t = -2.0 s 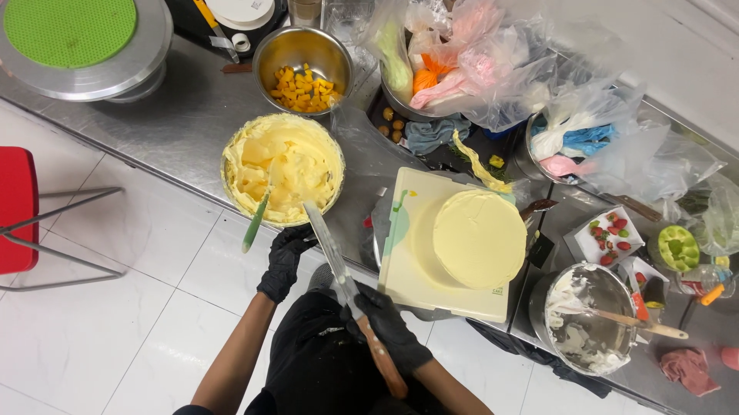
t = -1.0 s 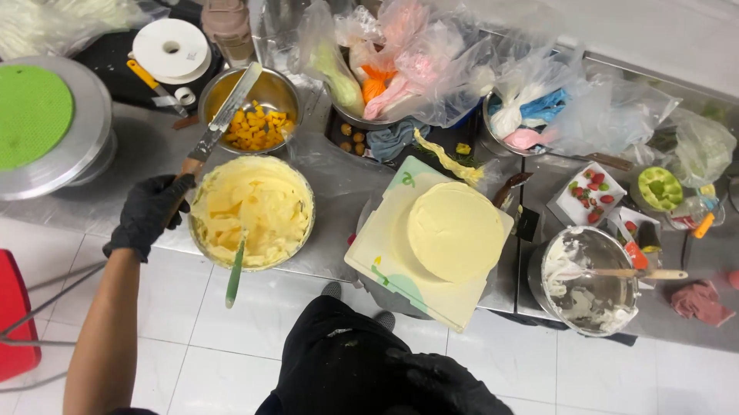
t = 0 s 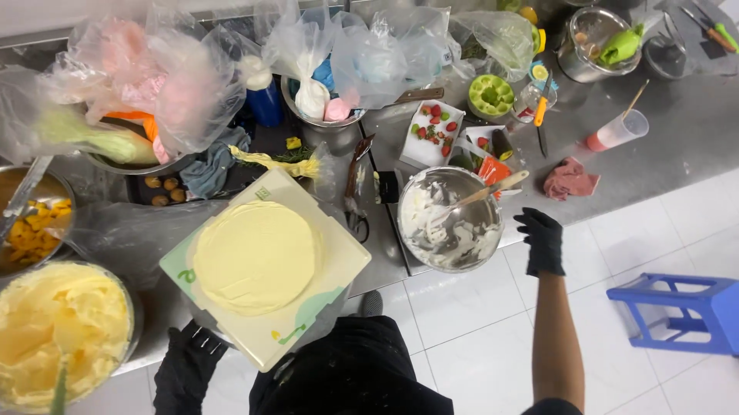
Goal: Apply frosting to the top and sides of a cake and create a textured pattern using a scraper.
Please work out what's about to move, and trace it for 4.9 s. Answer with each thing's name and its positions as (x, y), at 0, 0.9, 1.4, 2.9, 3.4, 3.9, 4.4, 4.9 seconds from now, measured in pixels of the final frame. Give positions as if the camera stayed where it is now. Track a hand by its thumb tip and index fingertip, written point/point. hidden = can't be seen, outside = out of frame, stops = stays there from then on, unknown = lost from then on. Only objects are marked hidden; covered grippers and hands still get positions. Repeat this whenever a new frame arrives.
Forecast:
orange toothed scraper: (494, 174) (573, 180) (342, 368) hidden (412, 355) (275, 374) outside outside
blue-grey cloth: (214, 165) (214, 165) (214, 165) (218, 158) (167, 170) outside outside outside
left hand: (181, 332)/(202, 321) (214, 365)/(248, 330) (322, 387)/(325, 367) (229, 156)/(224, 148) (129, 135)/(129, 125) outside outside outside
right hand: (526, 217)/(522, 209) (565, 189)/(554, 180) (358, 358)/(339, 359) unknown

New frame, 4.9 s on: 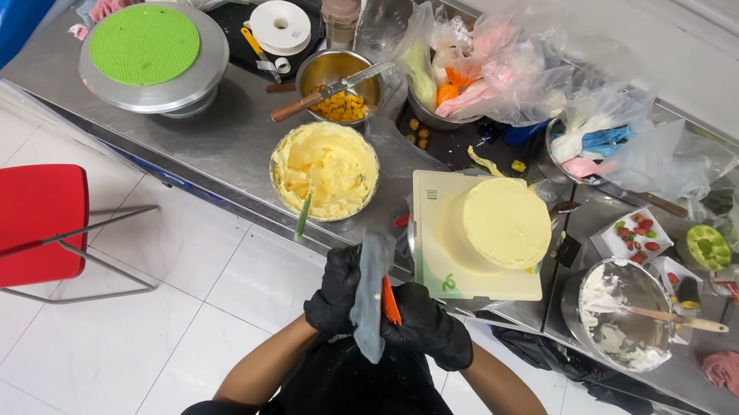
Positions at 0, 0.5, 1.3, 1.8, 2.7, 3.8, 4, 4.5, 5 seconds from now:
orange toothed scraper: (390, 302) (411, 298) (395, 291) (407, 300) (386, 298) (393, 308) (422, 293) (417, 255) (416, 299)
blue-grey cloth: (371, 294) (362, 243) (369, 273) (367, 257) (351, 256) (388, 256) (379, 258) (383, 265) (376, 272)
left hand: (372, 260)/(380, 260) (375, 218)/(377, 215) (391, 249)/(395, 243) (394, 241)/(399, 233) (373, 262)/(380, 258) (388, 216)/(397, 224) (388, 234)/(396, 232) (395, 259)/(399, 251) (377, 268)/(380, 270)
right hand: (374, 324)/(378, 304) (417, 316)/(416, 304) (381, 309)/(387, 305) (423, 314)/(418, 307) (390, 318)/(401, 314) (405, 330)/(413, 322) (434, 323)/(438, 293) (444, 272)/(450, 252) (429, 309)/(431, 292)

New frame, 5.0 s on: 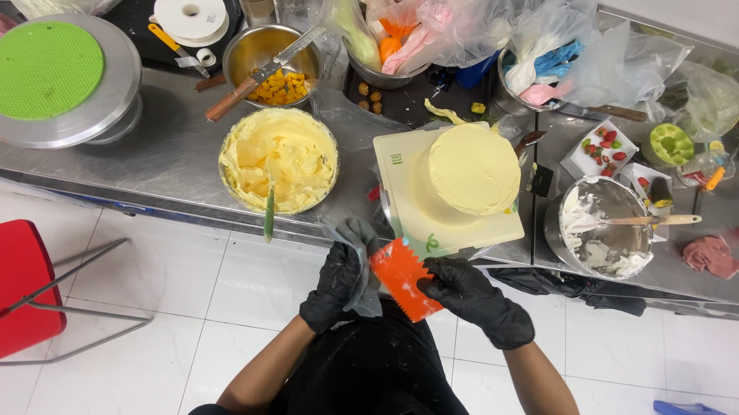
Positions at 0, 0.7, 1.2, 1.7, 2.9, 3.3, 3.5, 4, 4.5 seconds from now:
orange toothed scraper: (406, 279) (399, 295) (410, 265) (391, 271) (390, 296) (537, 322) (596, 341) (611, 369) (549, 246)
blue-grey cloth: (360, 263) (375, 265) (373, 261) (376, 256) (354, 279) (350, 187) (372, 76) (398, 87) (402, 102)
left hand: (362, 256)/(366, 255) (382, 221)/(389, 232) (361, 230)/(388, 221) (389, 222)/(395, 219) (347, 224)/(362, 241) (341, 163)/(347, 151) (354, 43)/(352, 30) (405, 94)/(393, 93) (391, 115)/(380, 109)
right hand: (421, 286)/(419, 268) (407, 302)/(406, 286) (427, 280)/(423, 272) (388, 289)/(398, 288) (395, 308)/(390, 302) (522, 334)/(525, 318) (594, 355)/(603, 339) (600, 372)/(602, 361) (540, 264)/(541, 256)

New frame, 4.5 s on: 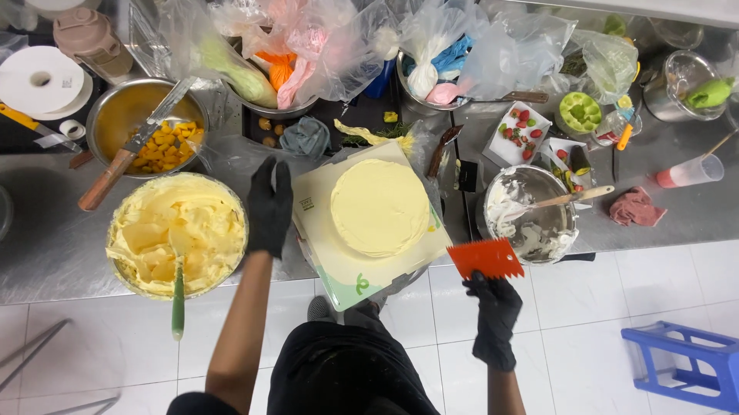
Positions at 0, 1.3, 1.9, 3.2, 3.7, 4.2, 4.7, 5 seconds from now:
orange toothed scraper: (485, 259) (433, 240) (426, 241) (428, 246) (432, 251) (425, 247) stops
left hand: (287, 169)/(277, 163) (302, 260)/(336, 253) (298, 254)/(326, 246) (290, 258)/(327, 249) (311, 256)/(337, 246) (320, 267)/(344, 258) (348, 266)/(367, 259) (308, 255)/(337, 245)
right hand: (480, 281)/(480, 271) (425, 259)/(428, 266) (419, 259)/(421, 267) (420, 263)/(422, 269) (422, 268)/(425, 275) (417, 265)/(420, 271) stops

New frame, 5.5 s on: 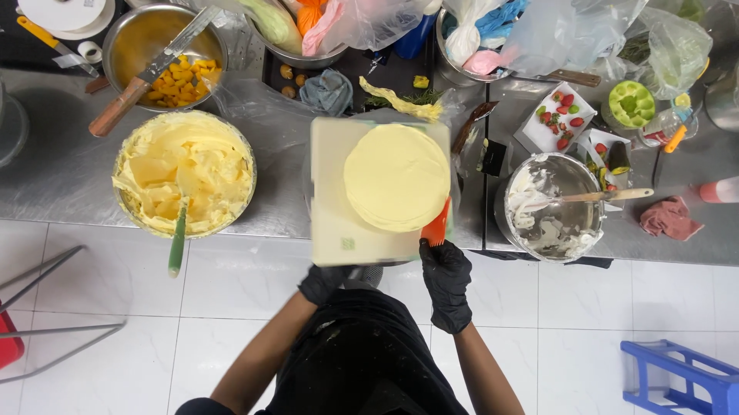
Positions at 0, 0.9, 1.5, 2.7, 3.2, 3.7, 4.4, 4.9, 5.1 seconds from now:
orange toothed scraper: (436, 224) (436, 226) (437, 223) (507, 215) (514, 234) (374, 200) (440, 160) (436, 159) (384, 200)
yellow frosted cake on square turntable board: (396, 178) (395, 177) (396, 176) (394, 171) (397, 179) (398, 182) (412, 188) stops
left hand: (332, 233)/(338, 217) (343, 236)/(369, 233) (314, 226)/(338, 221) (364, 252)/(388, 249) (324, 246)/(346, 243) (339, 252)/(348, 234) (325, 230)/(333, 223) (299, 220)/(329, 217) (310, 219)/(336, 217)
right hand: (423, 243)/(427, 252) (425, 246)/(427, 250) (425, 243)/(426, 249) (500, 241)/(508, 236) (555, 246)/(547, 220) (390, 186)/(400, 173) (444, 158)/(457, 151) (438, 161)/(452, 156) (408, 185)/(420, 178)

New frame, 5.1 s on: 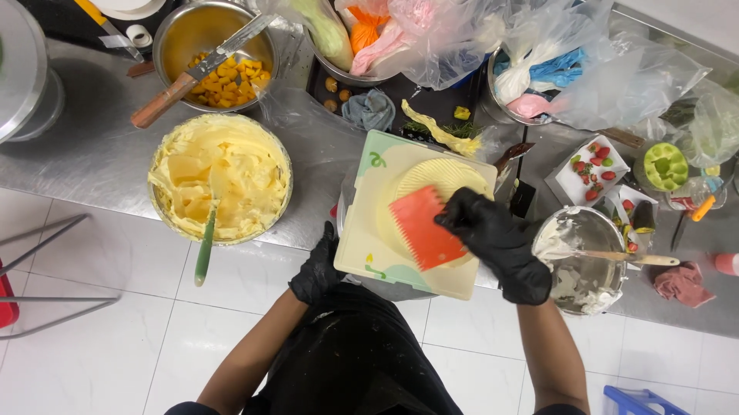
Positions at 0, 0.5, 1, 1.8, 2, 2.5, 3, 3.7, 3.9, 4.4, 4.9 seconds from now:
orange toothed scraper: (426, 227) (466, 195) (481, 198) (450, 206) (445, 202) (481, 190) (443, 210) (448, 265) (448, 264) (453, 256) (457, 245)
left hand: (335, 226)/(359, 225) (328, 225)/(348, 224) (310, 221)/(343, 222) (324, 225)/(348, 227) (314, 222)/(352, 232) (314, 223)/(349, 228) (326, 219)/(349, 218) (312, 223)/(345, 220) (301, 209)/(339, 210) (300, 204)/(346, 200) (316, 214)/(343, 202)
right hand: (452, 217)/(466, 212) (474, 198)/(485, 192) (486, 201)/(501, 195) (463, 200)/(481, 196) (454, 199)/(472, 196) (484, 187)/(500, 183) (460, 205)/(478, 201) (468, 261)/(482, 261) (462, 261)/(478, 268) (469, 255)/(486, 261) (472, 243)/(490, 251)

